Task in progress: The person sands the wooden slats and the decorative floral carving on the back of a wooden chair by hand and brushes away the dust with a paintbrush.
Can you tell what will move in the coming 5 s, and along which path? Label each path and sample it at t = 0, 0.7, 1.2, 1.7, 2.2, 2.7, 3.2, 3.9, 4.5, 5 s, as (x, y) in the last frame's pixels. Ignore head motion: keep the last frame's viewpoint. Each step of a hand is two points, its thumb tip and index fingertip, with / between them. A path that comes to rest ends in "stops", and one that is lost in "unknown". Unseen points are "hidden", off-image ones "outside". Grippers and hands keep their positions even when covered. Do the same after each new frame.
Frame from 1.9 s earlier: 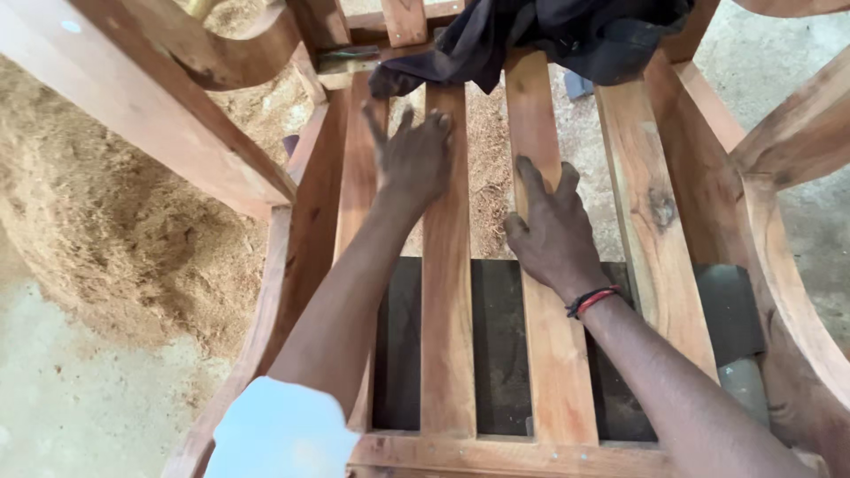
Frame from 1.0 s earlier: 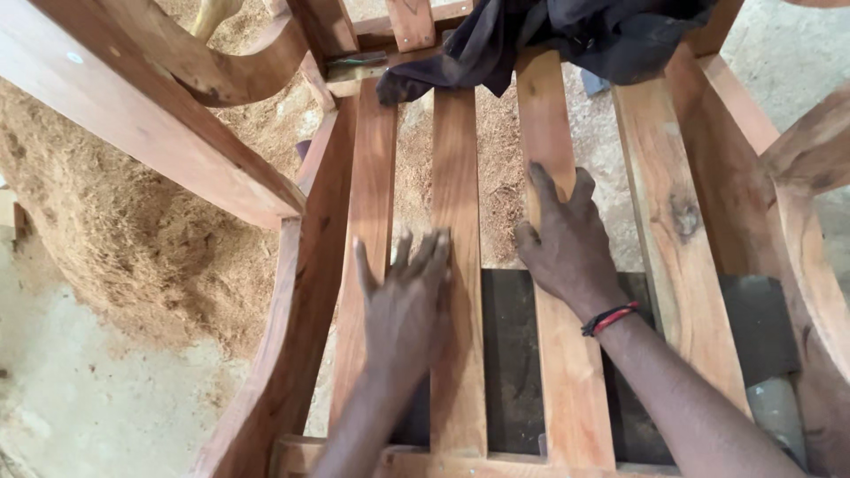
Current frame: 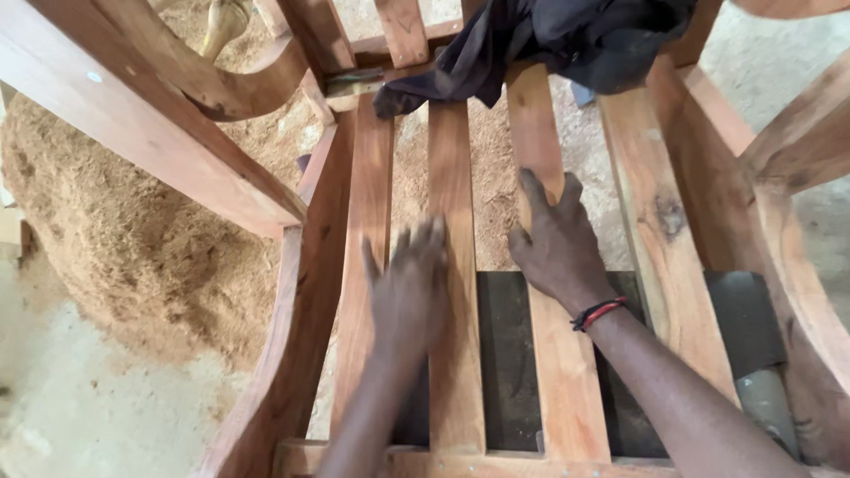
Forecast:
left hand: (440, 248)/(439, 215) (449, 249)/(450, 214) (458, 247)/(456, 212) (444, 228)/(444, 197) (446, 207)/(448, 181) (439, 207)/(439, 176) (440, 190)/(441, 160) (437, 165)/(440, 140) (444, 224)/(441, 190) (457, 216)/(457, 180)

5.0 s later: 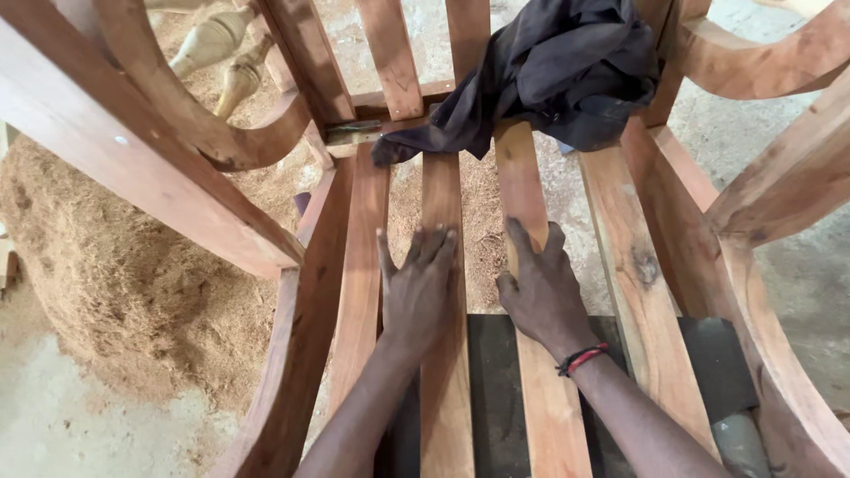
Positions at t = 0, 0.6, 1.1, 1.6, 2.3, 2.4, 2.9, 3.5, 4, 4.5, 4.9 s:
small folded brown sandpaper piece: hidden hidden hidden hidden hidden hidden hidden hidden hidden (433, 431) (460, 397)
left hand: (449, 257)/(450, 223) (456, 221)/(460, 193) (456, 201)/(466, 173) (457, 195)/(459, 170) (461, 237)/(461, 206) (461, 251)/(462, 219) (454, 321)/(454, 282) (458, 406)/(462, 358) (451, 400)/(456, 357) (395, 430)/(415, 417) (364, 350)/(322, 325)
right hand: (503, 276)/(516, 217) (500, 278)/(514, 218) (504, 279)/(518, 219) (506, 280)/(519, 219) (507, 277)/(520, 218) (506, 278)/(520, 219) (504, 282)/(517, 221) (502, 272)/(515, 212) (515, 264)/(528, 206) (463, 421)/(440, 394) (461, 408)/(447, 392)

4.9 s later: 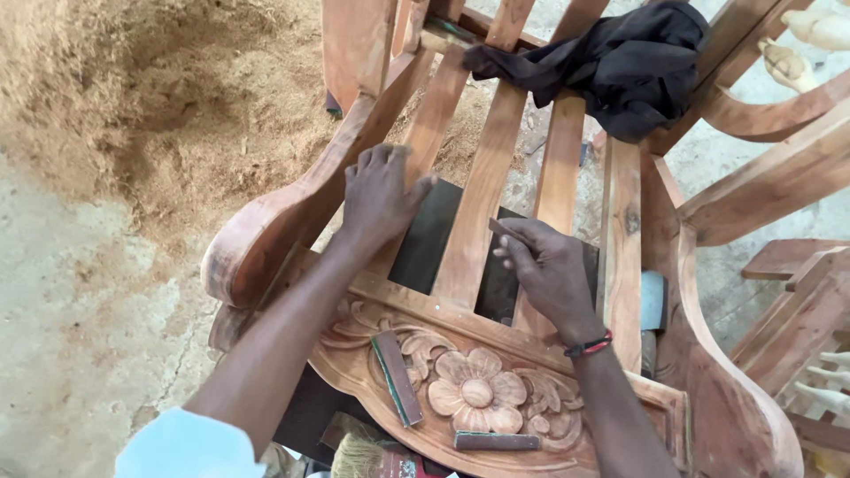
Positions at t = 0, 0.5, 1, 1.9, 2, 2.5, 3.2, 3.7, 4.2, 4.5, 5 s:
small folded brown sandpaper piece: (506, 232) (470, 226) hidden hidden hidden (472, 187) (472, 186) (473, 185) (475, 170) (476, 162) (478, 147)
left hand: (439, 181)/(408, 153) (445, 156)/(406, 114) (447, 147)/(415, 117) (446, 151)/(411, 116) (447, 153)/(412, 118) (448, 156)/(412, 120) (450, 157)/(413, 120) (451, 159)/(414, 124) (454, 157)/(417, 122) (458, 160)/(423, 128) (459, 147)/(421, 114)
right hand: (504, 240)/(496, 228) (478, 249)/(470, 221) (471, 226)/(478, 219) (458, 273)/(451, 256) (466, 244)/(462, 230) (472, 206)/(475, 202) (462, 249)/(471, 244) (474, 204)/(474, 199) (462, 217)/(466, 210) (479, 200)/(469, 185) (488, 165)/(476, 153)

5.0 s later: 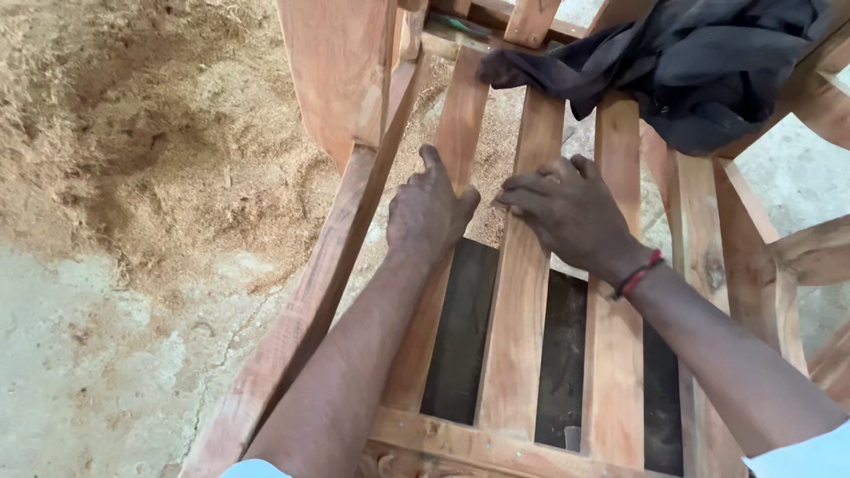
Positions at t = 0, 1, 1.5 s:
right hand: (516, 225)/(500, 210) (533, 229)/(520, 213) (532, 227)/(518, 209)

